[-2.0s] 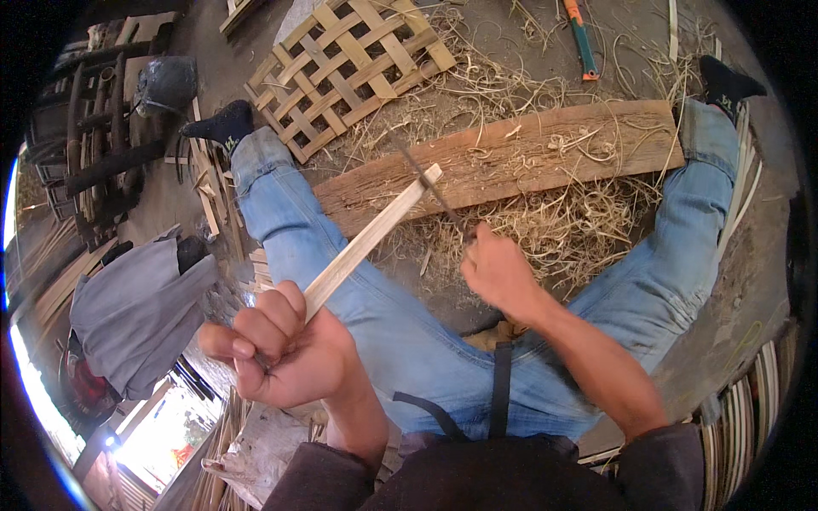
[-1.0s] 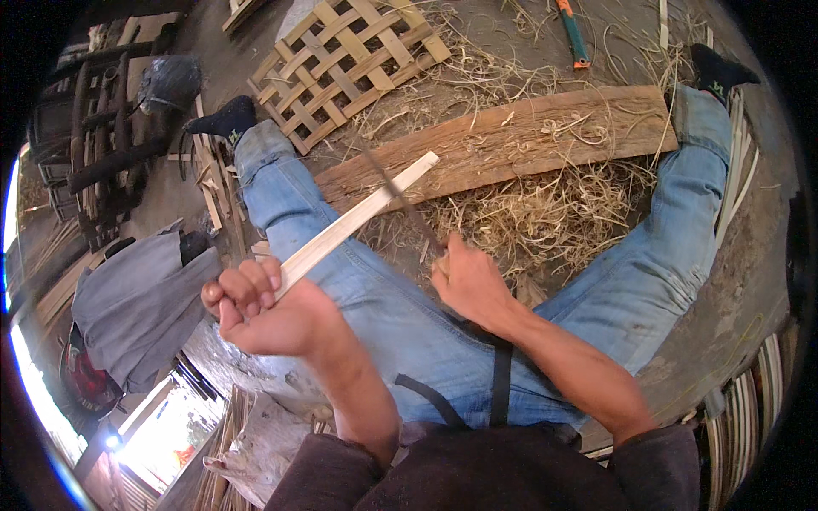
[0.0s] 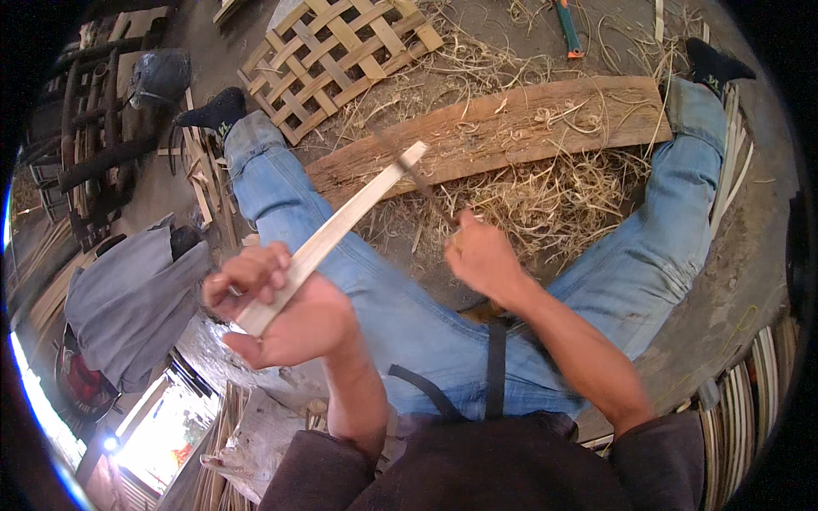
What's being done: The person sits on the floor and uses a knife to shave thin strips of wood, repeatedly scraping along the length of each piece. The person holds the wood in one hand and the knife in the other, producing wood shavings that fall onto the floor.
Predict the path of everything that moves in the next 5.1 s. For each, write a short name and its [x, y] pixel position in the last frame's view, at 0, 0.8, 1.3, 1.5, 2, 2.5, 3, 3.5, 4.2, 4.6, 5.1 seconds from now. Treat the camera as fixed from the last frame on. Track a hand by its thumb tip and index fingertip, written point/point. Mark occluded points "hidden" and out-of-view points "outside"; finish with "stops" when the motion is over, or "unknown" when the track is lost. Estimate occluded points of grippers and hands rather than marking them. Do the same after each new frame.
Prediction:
long knife with wooden handle: [444, 211] [508, 191] [502, 213] [440, 229] [447, 261] [495, 236] [602, 151] [553, 236] [492, 164] [466, 179] [470, 177]
pale shaved wood strip: [330, 233] [427, 301] [459, 309] [421, 298] [405, 308] [424, 319] [434, 324] [431, 337] [407, 275] [364, 271] [344, 276]
left hand: [210, 339]/[226, 292] [330, 430]/[350, 392] [445, 343]/[469, 323] [418, 338]/[440, 327] [399, 348]/[427, 352] [413, 365]/[436, 369] [420, 372]/[442, 376] [420, 376]/[438, 387] [324, 382]/[343, 331] [301, 403]/[283, 346] [274, 334]/[284, 292]
right hand: [450, 244]/[464, 230] [467, 219]/[480, 205] [476, 259]/[492, 233] [450, 284]/[480, 261] [484, 297]/[493, 288] [537, 271]/[544, 257] [601, 197]/[607, 195] [572, 265]/[579, 252] [454, 183]/[461, 182] [435, 172]/[443, 177] [439, 184]/[446, 185]

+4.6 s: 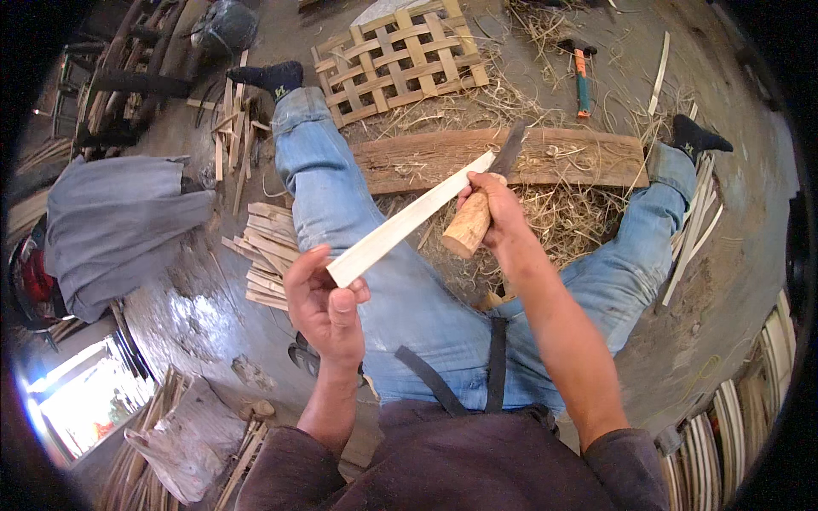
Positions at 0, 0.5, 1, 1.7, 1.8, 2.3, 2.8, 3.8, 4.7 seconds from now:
long knife with wooden handle: [491, 183] [492, 184] [427, 290] [493, 245] [490, 221] [475, 222] [475, 305] [530, 214] [496, 289]
pale shaved wood strip: [409, 218] [428, 184] [443, 179] [452, 180] [445, 198] [446, 226] [440, 260] [425, 267] [433, 290]
left hand: [341, 302]/[328, 251] [361, 204]/[361, 191] [374, 194]/[359, 193] [367, 204]/[365, 198] [371, 250]/[367, 244] [430, 311]/[420, 277] [417, 325]/[431, 333] [413, 340]/[412, 320] [406, 348]/[419, 354]
right hand: [469, 171]/[472, 178] [468, 183]/[470, 188] [447, 337]/[453, 302] [478, 247]/[485, 241] [470, 230]/[469, 235] [442, 248]/[460, 235] [512, 318]/[518, 306] [539, 238]/[547, 229] [515, 314]/[519, 306]

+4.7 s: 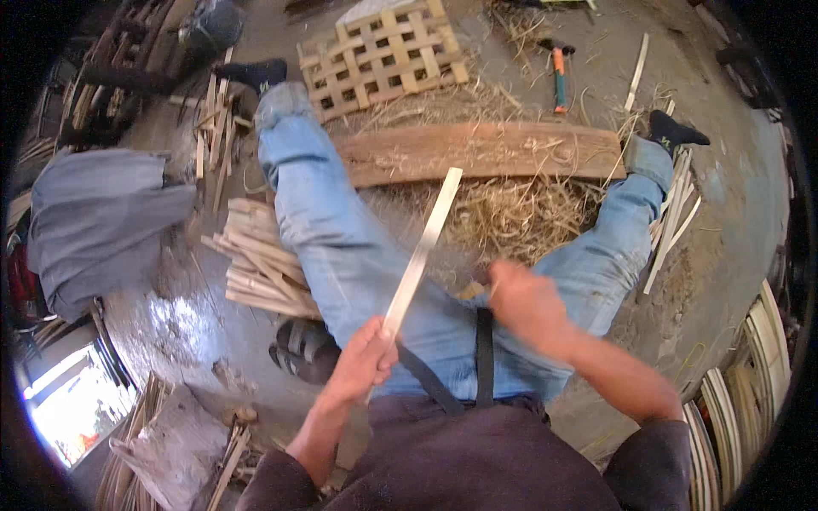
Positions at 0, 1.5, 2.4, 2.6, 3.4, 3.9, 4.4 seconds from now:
long knife with wooden handle: [476, 272] [522, 209] [499, 196] [508, 178] [443, 222] [471, 219] [471, 205]
pale shaved wood strip: [413, 275] [443, 309] [388, 142] [384, 147] [399, 138] [416, 129] [366, 144]
left hand: [388, 334]/[401, 340] [367, 237]/[366, 245] [356, 116]/[377, 117] [314, 110]/[342, 98] [310, 129]/[343, 147] [311, 121]/[345, 142] [228, 144]/[258, 161]
right hand: [495, 297]/[499, 288] [475, 244]/[491, 225] [466, 223]/[484, 209] [476, 205]/[491, 192] [452, 252]/[463, 232] [475, 227]/[479, 214] [474, 224]/[483, 217]

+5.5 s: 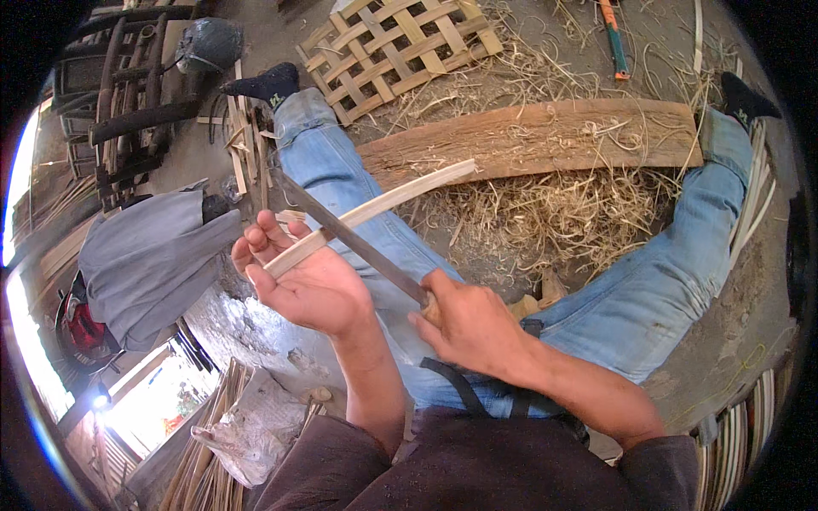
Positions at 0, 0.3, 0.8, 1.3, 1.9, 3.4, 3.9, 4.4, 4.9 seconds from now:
long knife with wooden handle: [399, 278] [407, 268] [469, 230] [442, 256] [469, 245] [468, 233] [498, 203] [533, 215] [472, 245]
pale shaved wood strip: [364, 212] [366, 215] [382, 221] [410, 218] [420, 224] [408, 199] [401, 200] [360, 212] [378, 241]
left hand: [239, 274]/[240, 241] [238, 269]/[231, 220] [248, 290]/[249, 235] [262, 281]/[298, 293] [286, 317]/[327, 319] [282, 304]/[292, 305] [274, 290]/[283, 302] [222, 285]/[233, 256] [249, 314]/[301, 294]
right hand: [414, 319]/[436, 296] [417, 312]/[434, 290] [475, 270]/[484, 253] [463, 287]/[469, 266] [501, 264]/[504, 238] [499, 249]/[499, 234] [512, 236]/[515, 221] [521, 232]/[529, 218] [488, 270]/[494, 247]

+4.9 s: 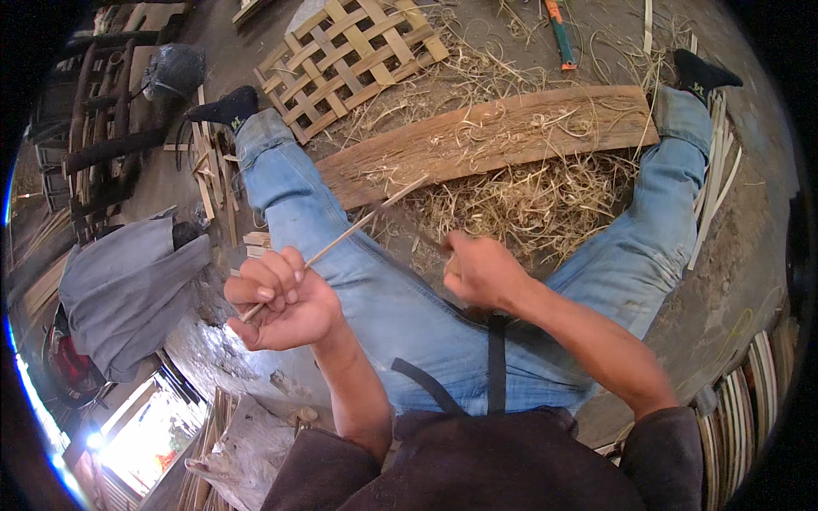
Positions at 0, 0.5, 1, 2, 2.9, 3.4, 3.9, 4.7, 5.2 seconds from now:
long knife with wooden handle: [435, 244] [455, 211] [484, 220] [406, 228] [448, 206] [434, 201] [358, 286] [454, 194] [467, 192]
pale shaved wood strip: [335, 243] [317, 233] [307, 218] [310, 224] [357, 220] [327, 208] [329, 208] [339, 198] [317, 195]
left hand: [218, 322]/[266, 299] [196, 317]/[225, 290] [196, 288]/[214, 263] [205, 303]/[220, 278] [233, 252]/[239, 247] [236, 269]/[244, 232] [261, 257]/[258, 262] [252, 255]/[250, 264] [191, 305]/[194, 306]
right hand: [453, 266]/[457, 244] [466, 233]/[476, 221] [470, 230]/[479, 212] [423, 253]/[432, 240] [452, 231]/[464, 219] [435, 229]/[450, 209] [383, 315]/[397, 295] [463, 218]/[474, 207] [473, 217]/[485, 207]

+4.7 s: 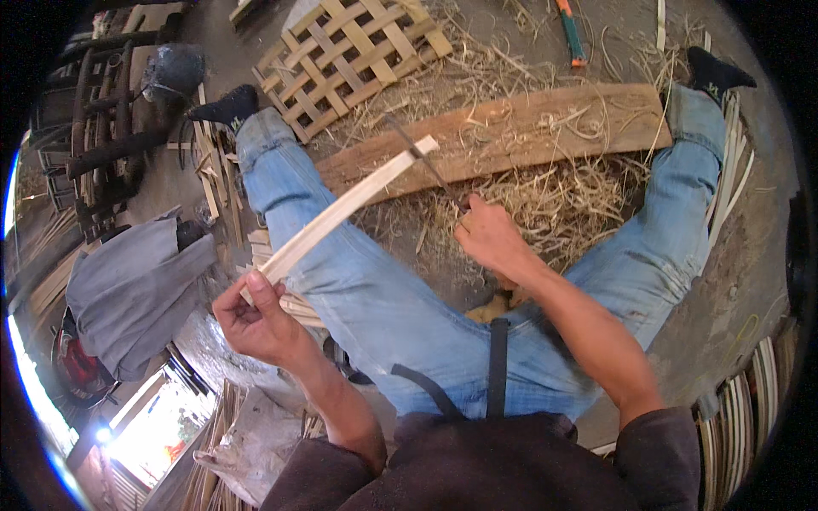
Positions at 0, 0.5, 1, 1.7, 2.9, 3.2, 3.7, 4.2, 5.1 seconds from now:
long knife with wooden handle: [455, 201] [469, 197] [460, 212] hidden [443, 225] [450, 230] [457, 215] [450, 230] [515, 188]
pale shaved wood strip: [334, 213] [313, 209] [475, 214] [462, 390] hidden hidden hidden hidden hidden
tan flat wood strip: hidden hidden hidden hidden hidden hidden hidden [241, 327] [348, 187]
left hand: [248, 274]/[248, 281] [192, 322]/[196, 322] [323, 264]/[324, 262] [269, 288]/[374, 248] [470, 251]/[475, 220] [283, 272]/[285, 264] [331, 276]/[327, 279] [263, 324]/[266, 311] [364, 172]/[351, 157]
right hand: [464, 225]/[476, 212] [474, 223]/[487, 212] [469, 265]/[466, 231] [479, 385]/[493, 394] [601, 187]/[606, 175] [504, 234]/[510, 207] [510, 227]/[523, 201] [500, 233]/[511, 209] [511, 192]/[523, 178]

